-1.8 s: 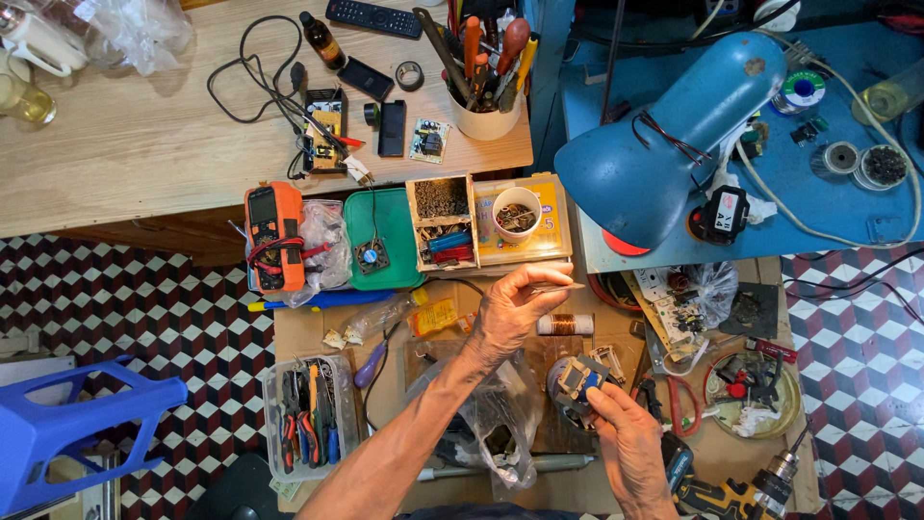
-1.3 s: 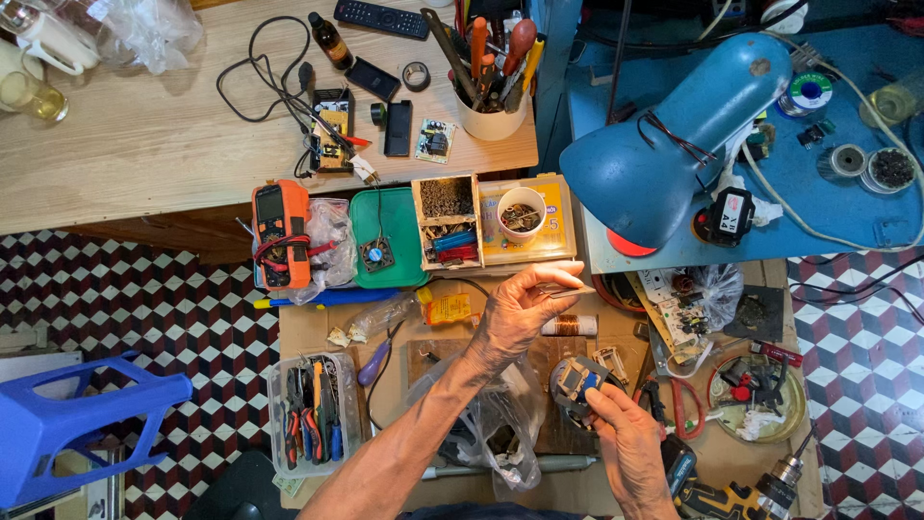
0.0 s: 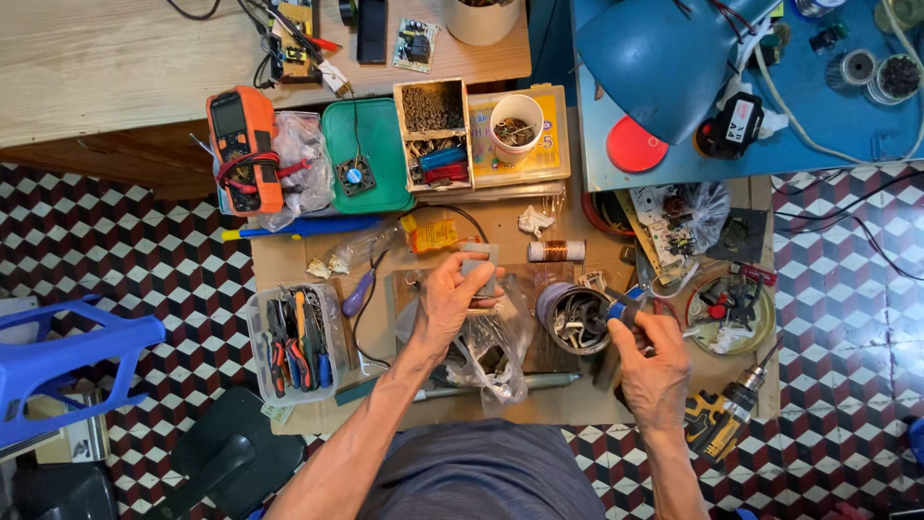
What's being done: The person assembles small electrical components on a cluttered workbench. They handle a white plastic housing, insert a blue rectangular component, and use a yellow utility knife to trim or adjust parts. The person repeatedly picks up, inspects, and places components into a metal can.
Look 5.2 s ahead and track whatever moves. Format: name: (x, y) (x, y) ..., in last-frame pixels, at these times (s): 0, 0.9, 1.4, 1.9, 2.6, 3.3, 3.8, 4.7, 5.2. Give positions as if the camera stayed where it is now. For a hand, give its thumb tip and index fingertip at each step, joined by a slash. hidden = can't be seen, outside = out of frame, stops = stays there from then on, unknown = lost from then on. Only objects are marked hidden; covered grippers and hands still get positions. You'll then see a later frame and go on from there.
white plastic transformer bobbin with blue tape: (624, 308) (576, 313) (578, 318) (577, 321) (577, 328) (584, 326) (569, 323) (570, 325) (571, 333)
grey E-shaped metal lamination: (479, 269) (494, 308) (497, 307) (495, 310) (510, 323) (505, 325) (505, 326) (500, 318) (524, 291)
left hand: (485, 268)/(487, 259) (486, 306)/(507, 297) (497, 317)/(505, 300) (498, 324)/(493, 300) (507, 327)/(504, 288) (494, 327)/(501, 295) (492, 326)/(502, 310) (484, 316)/(503, 307) (514, 273)/(541, 258)
right hand: (613, 327)/(623, 318) (567, 337)/(577, 325) (568, 337)/(579, 327) (594, 334)/(588, 326) (592, 348)/(584, 332) (574, 350)/(586, 337) (562, 339)/(570, 329) (586, 337)/(593, 323) (520, 330)/(545, 251)

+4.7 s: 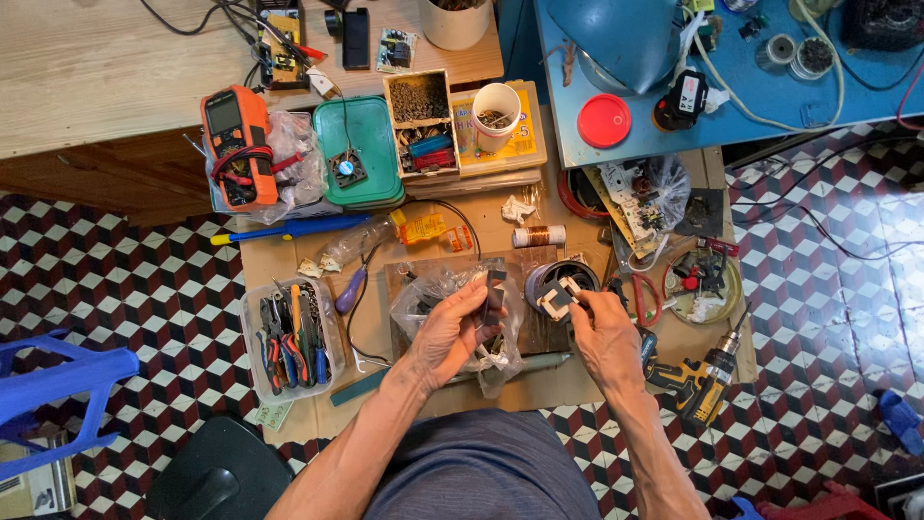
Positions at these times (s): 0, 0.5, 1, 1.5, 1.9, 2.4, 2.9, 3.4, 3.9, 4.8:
grey E-shaped metal lamination: (494, 290) (516, 252) (532, 244) (511, 237) (521, 229) (534, 229) (536, 235) (532, 240) (505, 280) (486, 302)
left hand: (479, 288)/(496, 281) (506, 238)/(529, 225) (534, 248)/(548, 238) (497, 210)/(514, 214) (527, 245)/(519, 209) (536, 257)/(535, 213) (537, 259)/(539, 214) (537, 263)/(540, 215) (507, 300)/(511, 255) (465, 287)/(467, 265)
right hand: (574, 307)/(580, 295) (516, 285)/(534, 209) (536, 271)/(538, 220) (516, 256)/(523, 239) (537, 257)/(533, 236) (543, 248)/(539, 227) (551, 244)/(543, 227) (550, 245)/(540, 234) (519, 284)/(513, 275) (630, 310)/(639, 291)

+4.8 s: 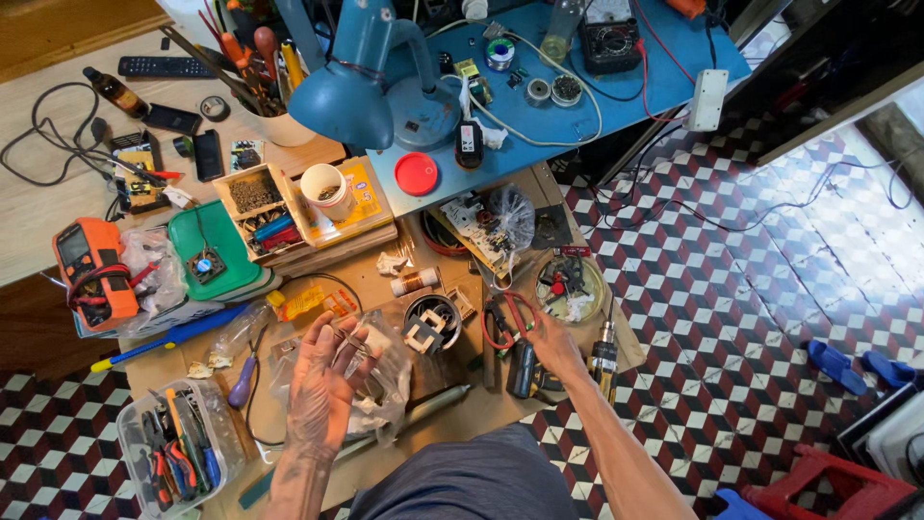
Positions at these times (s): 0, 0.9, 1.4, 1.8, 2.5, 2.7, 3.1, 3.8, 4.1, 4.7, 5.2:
grey E-shaped metal lamination: (351, 347) (371, 334) (306, 300) (317, 295) (334, 286) (326, 288) (326, 290) (278, 312) (307, 341) (349, 327) (352, 335)
yellow utility knife: (338, 69) (338, 69) (338, 69) (338, 69) (347, 92) (345, 92) (290, 0) (318, 213) (421, 287) (465, 324) (437, 303)
left hand: (322, 336)/(330, 317) (347, 339)/(358, 331) (284, 308)/(306, 294) (295, 296)/(320, 289) (312, 287)/(332, 283) (311, 284)/(331, 279) (307, 288)/(327, 284) (247, 316)/(266, 302) (284, 344)/(299, 332) (323, 323)/(343, 314) (326, 326)/(356, 315)
right hand: (529, 331)/(536, 312) (488, 302)/(477, 268) (289, 186)/(307, 144) (230, 46)/(240, 41) (320, 44)/(335, 61) (318, 38)/(336, 58) outside (329, 234)/(342, 211) (425, 315)/(410, 288) (445, 335)/(445, 306) (425, 318)/(428, 300)

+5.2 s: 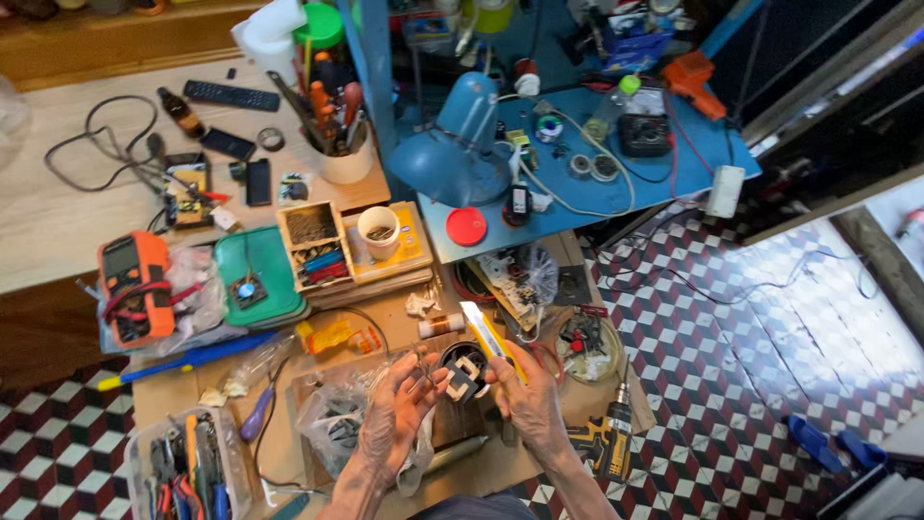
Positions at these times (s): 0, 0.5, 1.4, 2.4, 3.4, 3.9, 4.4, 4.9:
grey E-shaped metal lamination: (423, 371) (461, 350) (484, 342) (461, 311) (463, 295) (462, 291) (460, 291) (453, 294)
yellow utility knife: (494, 347) (492, 358) (503, 333) (521, 360) (498, 334) (499, 328) (498, 329) (510, 353)
left hand: (405, 361)/(423, 352) (445, 349)/(465, 326) (470, 342)/(477, 321) (467, 324)/(456, 297) (467, 308)/(455, 282) (468, 304)/(457, 277) (467, 307)/(446, 275) (471, 315)/(421, 264)
right hand: (495, 360)/(491, 343) (508, 362)/(490, 347) (517, 327)/(514, 347) (517, 342)/(509, 329) (489, 293)/(462, 284) (490, 289)/(463, 279) (484, 292)/(461, 281) (488, 305)/(468, 295)

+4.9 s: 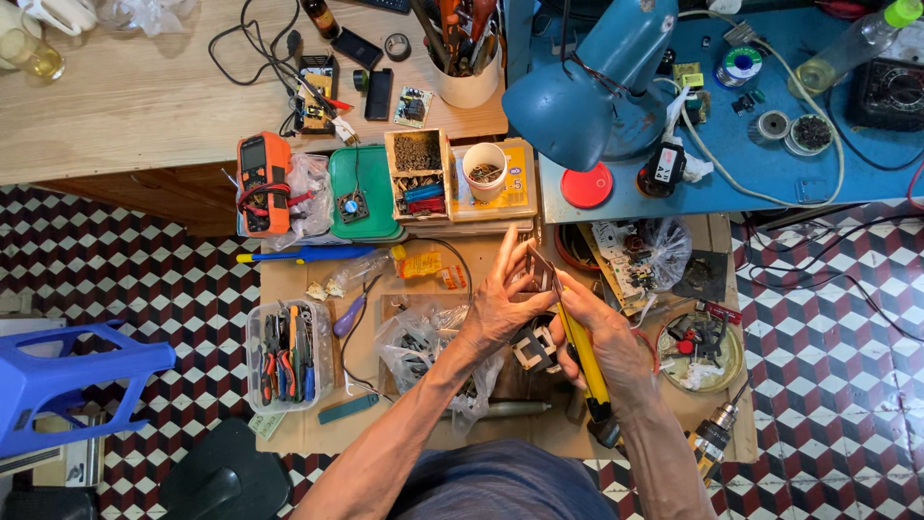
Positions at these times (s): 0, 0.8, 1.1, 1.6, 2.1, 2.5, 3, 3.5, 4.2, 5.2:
white plastic transformer bobbin with blue tape: (534, 348) (534, 348) (534, 348) (534, 348) (534, 348) (534, 348) (530, 352) (531, 354) (515, 355) (513, 351)
grey E-shaped metal lamination: (539, 267) (489, 304) (496, 320) (488, 323) (528, 354) (549, 395) (573, 392) (550, 378) (532, 378) (522, 374)
grey E-shaped metal lamination: hidden (630, 354) (601, 370) (584, 350) (582, 360) (576, 366) (584, 378) hidden hidden hidden
yellow utility knife: (583, 361) (659, 436) (625, 433) (609, 395) (610, 354) stops
left hand: (553, 297)/(511, 224) (472, 299)/(496, 282) (480, 306)/(505, 298) (482, 314)/(493, 318) (515, 360)/(517, 362) (530, 381)/(520, 363) (538, 371)/(522, 325) (531, 377)/(510, 331) (521, 378)/(497, 333) (517, 377)/(499, 334)
right hand: (573, 295)/(556, 272) (678, 387)/(655, 401) (637, 391)/(621, 402) (615, 361)/(600, 375) (605, 368)/(605, 352) (563, 394)/(557, 373) (602, 406)/(592, 377) (556, 363)/(550, 363) (535, 360)/(534, 354) (516, 358)/(516, 361)

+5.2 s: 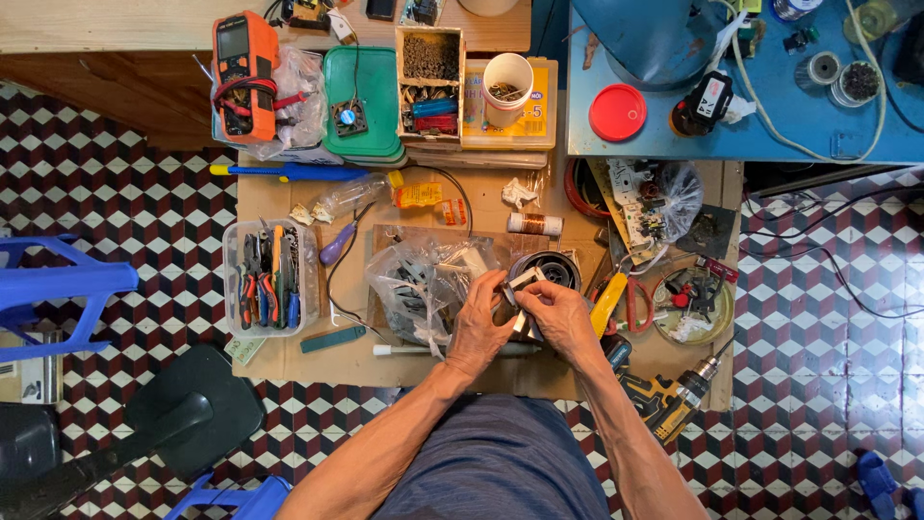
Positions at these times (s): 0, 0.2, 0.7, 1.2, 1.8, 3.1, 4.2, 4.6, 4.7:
grey E-shaped metal lamination: (525, 312) (524, 312) (527, 313) (524, 311) (524, 299) hidden (570, 305) (574, 325) (574, 326)
grey E-shaped metal lamination: hidden hidden hidden hidden hidden hidden (578, 342) (594, 360) (594, 361)
right hand: (521, 296)/(519, 299) (522, 294)/(519, 298) (524, 294)/(519, 300) (524, 290)/(523, 291) (520, 275)/(526, 282) (513, 276)/(518, 278) (590, 310)/(585, 312) (597, 333)/(589, 336) (596, 336)/(587, 340)

